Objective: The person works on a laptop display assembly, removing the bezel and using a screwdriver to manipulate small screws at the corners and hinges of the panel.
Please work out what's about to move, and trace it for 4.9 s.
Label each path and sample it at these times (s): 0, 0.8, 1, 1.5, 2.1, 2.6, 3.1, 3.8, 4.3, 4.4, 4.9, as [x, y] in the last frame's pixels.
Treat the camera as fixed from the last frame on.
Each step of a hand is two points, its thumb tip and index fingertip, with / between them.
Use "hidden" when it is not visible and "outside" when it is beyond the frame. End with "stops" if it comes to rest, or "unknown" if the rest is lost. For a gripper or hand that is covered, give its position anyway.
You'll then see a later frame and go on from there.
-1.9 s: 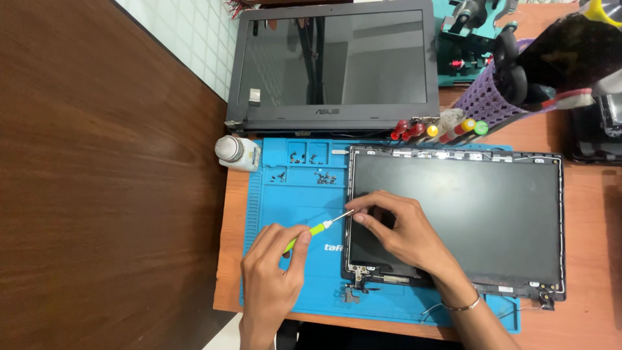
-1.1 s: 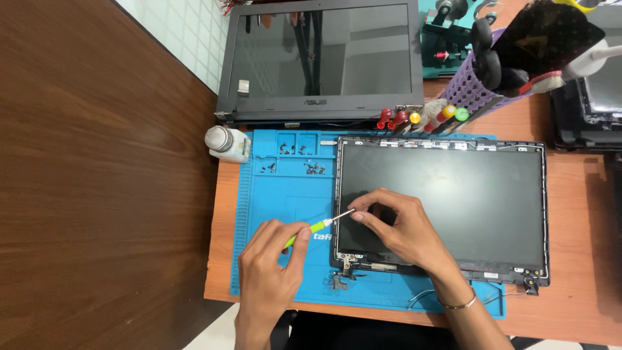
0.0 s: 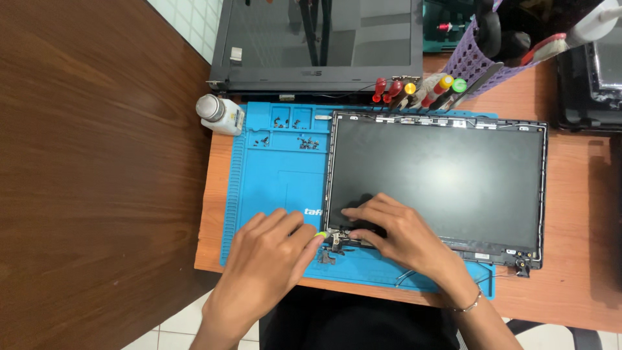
left hand: [318, 242]/[305, 239] [327, 239]/[315, 242] [322, 247]/[325, 243] [311, 249]/[315, 243] [311, 248]/[315, 242] [317, 246]/[320, 245] [316, 247]/[317, 246] [320, 250]/[326, 247] [319, 249]/[321, 250] [323, 244]/[326, 247] [315, 248]/[315, 247]
right hand: [352, 236]/[346, 214] [355, 243]/[353, 227] [356, 242]/[355, 228] [358, 243]/[356, 235] stops

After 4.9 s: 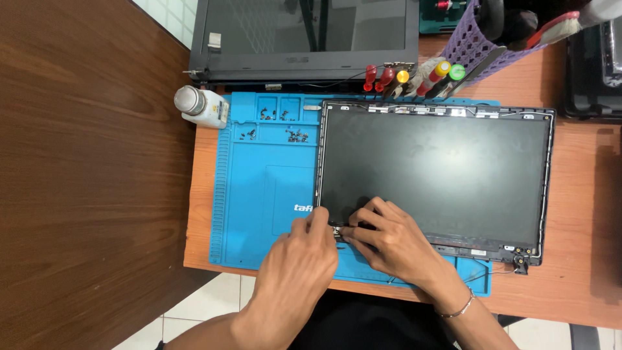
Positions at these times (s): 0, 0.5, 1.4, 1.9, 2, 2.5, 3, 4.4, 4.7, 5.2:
green-handled screwdriver: hidden hidden hidden hidden hidden hidden [307, 228] [239, 132] [239, 136] [262, 179]
tiny dark screw: hidden hidden hidden hidden hidden hidden hidden hidden [268, 112] [306, 160]
left hand: [304, 248]/[304, 248] [315, 244]/[316, 244] [311, 243]/[307, 242] [317, 245]/[318, 247] [317, 245]/[320, 245] [311, 243]/[312, 244] [308, 237]/[295, 235] [234, 136]/[234, 133] [231, 143]/[233, 139] [249, 183]/[250, 182]
right hand: [352, 242]/[346, 234] [353, 243]/[349, 234] [350, 242]/[346, 234] [354, 242]/[356, 238] [353, 242]/[355, 236] [352, 242]/[349, 234] [347, 240]/[345, 232] [293, 145]/[290, 123] [292, 144]/[290, 116] [302, 172]/[299, 161]

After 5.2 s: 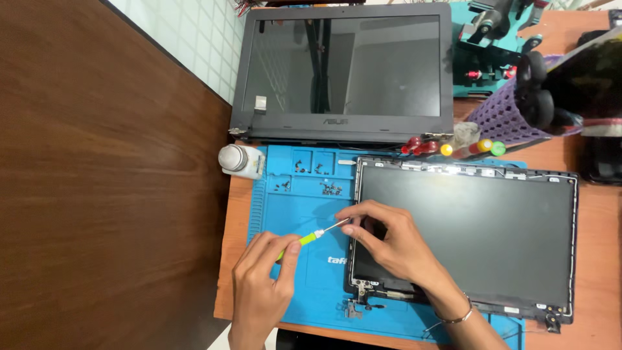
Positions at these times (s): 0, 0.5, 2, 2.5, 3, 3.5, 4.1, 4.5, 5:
green-handled screwdriver: [308, 238] [318, 257] [345, 298] [349, 306] [353, 302] hidden hidden hidden hidden
tiny dark screw: [350, 220] [359, 239] [381, 280] hidden hidden hidden hidden hidden hidden
left hand: [296, 243]/[296, 240] [308, 262]/[307, 258] [342, 307]/[337, 290] [346, 317]/[333, 315] [352, 311]/[338, 315] [340, 317]/[347, 310] [345, 323]/[355, 313] [340, 323]/[347, 319] [343, 318]/[340, 318]
right hand: [344, 230]/[340, 217] [360, 244]/[354, 234] [376, 280]/[373, 269] [381, 296]/[373, 275] [378, 326]/[374, 290] [374, 327]/[375, 293] [374, 326]/[378, 294] stops

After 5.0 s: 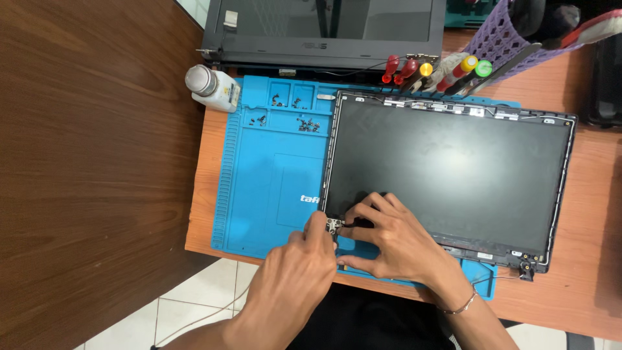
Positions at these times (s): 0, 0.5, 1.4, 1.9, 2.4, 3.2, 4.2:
left hand: [308, 253]/[305, 252] [302, 257]/[301, 253] [315, 245]/[312, 248] [307, 242]/[307, 246] [313, 246]/[300, 248] [329, 240]/[302, 244] [304, 250]/[305, 248]

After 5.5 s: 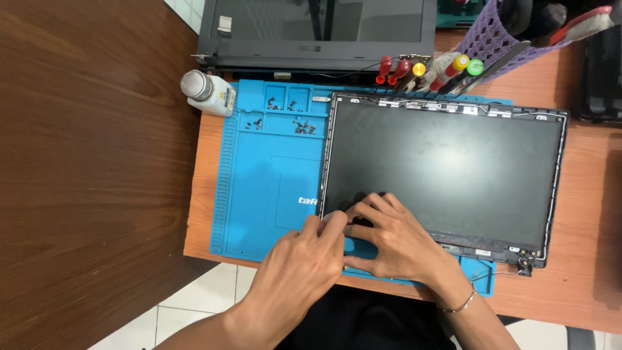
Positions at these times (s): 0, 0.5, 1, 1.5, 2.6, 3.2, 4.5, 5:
left hand: [303, 249]/[309, 245] [298, 253]/[300, 248] [308, 247]/[309, 250] [304, 246]/[307, 249] [300, 251]/[304, 248] [300, 250]/[300, 250] [289, 249]/[293, 240] [292, 247]/[296, 242]
right hand: [345, 261]/[349, 233] [341, 265]/[344, 233] [343, 262]/[349, 234] [341, 266]/[346, 234] [341, 266]/[345, 234] [341, 266]/[345, 233] [351, 241]/[347, 230] [351, 241]/[346, 230]

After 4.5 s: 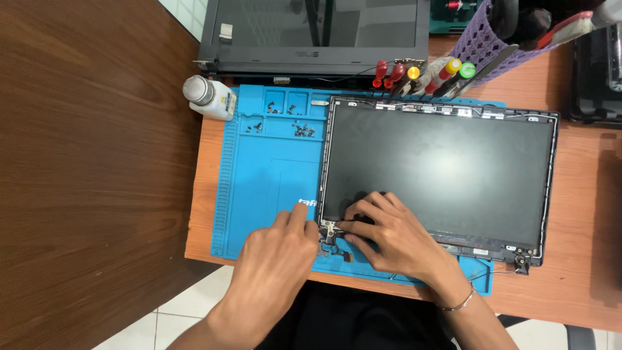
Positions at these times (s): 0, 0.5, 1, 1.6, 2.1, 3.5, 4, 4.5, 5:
left hand: [289, 249]/[292, 240] [291, 247]/[295, 241] [304, 241]/[303, 241] [301, 247]/[303, 245] [302, 242]/[304, 242] [318, 239]/[320, 237] [318, 246]/[314, 243] stops

